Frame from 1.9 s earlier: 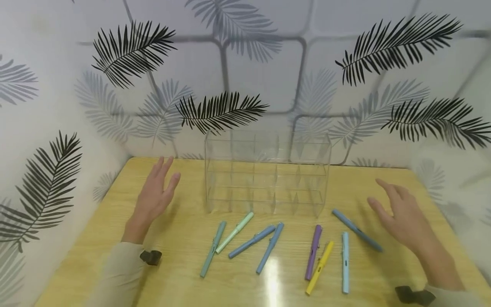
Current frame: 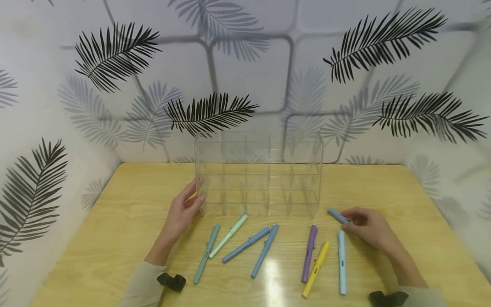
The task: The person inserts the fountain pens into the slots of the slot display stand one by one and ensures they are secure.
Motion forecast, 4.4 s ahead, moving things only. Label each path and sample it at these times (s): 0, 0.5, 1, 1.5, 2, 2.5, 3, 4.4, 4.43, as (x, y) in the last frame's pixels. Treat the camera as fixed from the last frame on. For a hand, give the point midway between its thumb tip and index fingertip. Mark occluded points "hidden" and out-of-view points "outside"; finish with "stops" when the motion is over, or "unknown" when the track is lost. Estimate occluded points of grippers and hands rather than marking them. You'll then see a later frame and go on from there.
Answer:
blue fountain pen: (352, 229) (354, 224) (359, 215) (361, 210) (354, 203) (330, 185) (305, 169) (258, 115) (257, 114)
right hand: (335, 216) (338, 209) (347, 200) (347, 195) (345, 186) (329, 166) (309, 148) (269, 101) (268, 100)

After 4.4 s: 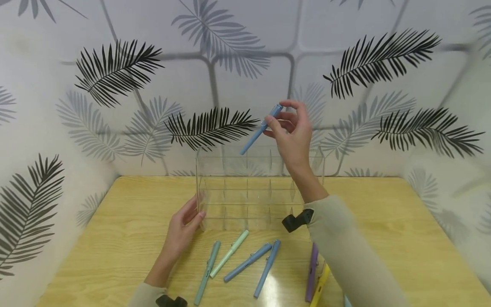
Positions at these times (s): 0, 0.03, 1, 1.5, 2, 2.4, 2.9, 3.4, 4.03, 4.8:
blue fountain pen: (261, 130) (260, 129) (243, 146) (244, 151) stops
right hand: (271, 115) (270, 114) (253, 129) (256, 134) (261, 129) (280, 133) (297, 160) (292, 198) (277, 230) (265, 242)

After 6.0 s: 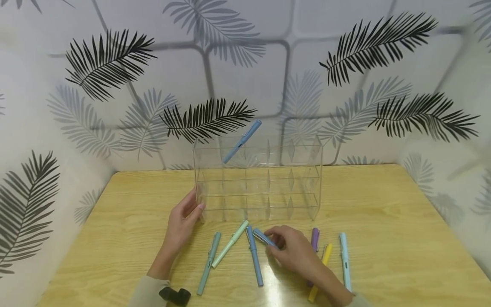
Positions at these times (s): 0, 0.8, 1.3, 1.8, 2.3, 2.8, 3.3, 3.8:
blue fountain pen: (276, 247) (277, 236) (278, 213) (283, 172) (287, 143) (284, 126) (270, 134) (263, 140)
right hand: (266, 235) (268, 218) (276, 192) (284, 160) (292, 133) (292, 117) (279, 123) (270, 127)

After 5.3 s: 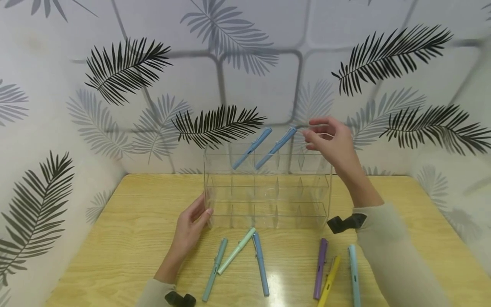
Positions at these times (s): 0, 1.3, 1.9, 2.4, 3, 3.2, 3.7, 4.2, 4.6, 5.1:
blue fountain pen: (261, 263) (261, 263) (261, 263) (261, 263) (264, 263) (267, 255) (270, 254) (271, 248) (274, 238) (282, 228)
right hand: (302, 130) (296, 193) (270, 217) (261, 232) (257, 239) (258, 242) (259, 240) (261, 233) (263, 224) (274, 211)

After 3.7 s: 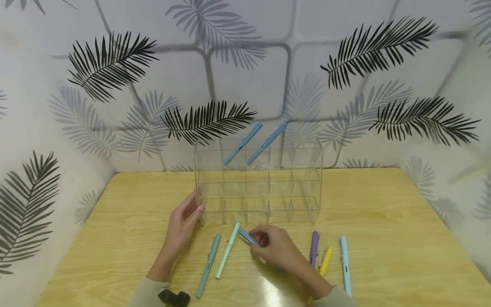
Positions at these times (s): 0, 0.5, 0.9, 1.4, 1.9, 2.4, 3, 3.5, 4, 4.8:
blue fountain pen: (262, 249) (264, 243) (266, 233) (274, 223) (283, 203) (300, 167) (312, 133) (315, 121) (299, 131) (289, 143)
right hand: (252, 235) (254, 228) (255, 219) (266, 206) (281, 188) (303, 156) (318, 122) (318, 112) (303, 123) (296, 132)

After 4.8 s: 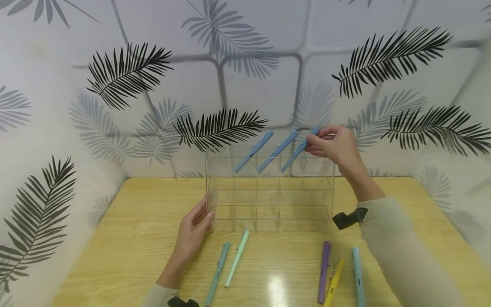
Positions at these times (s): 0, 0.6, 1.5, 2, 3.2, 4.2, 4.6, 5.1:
pale sky-blue fountain pen: (358, 280) (358, 280) (358, 280) (358, 280) (358, 280) (363, 281) (364, 274) (363, 256)
right hand: (307, 139) (309, 142) (314, 136) (335, 143) (347, 222) (343, 251) (345, 244) (345, 227)

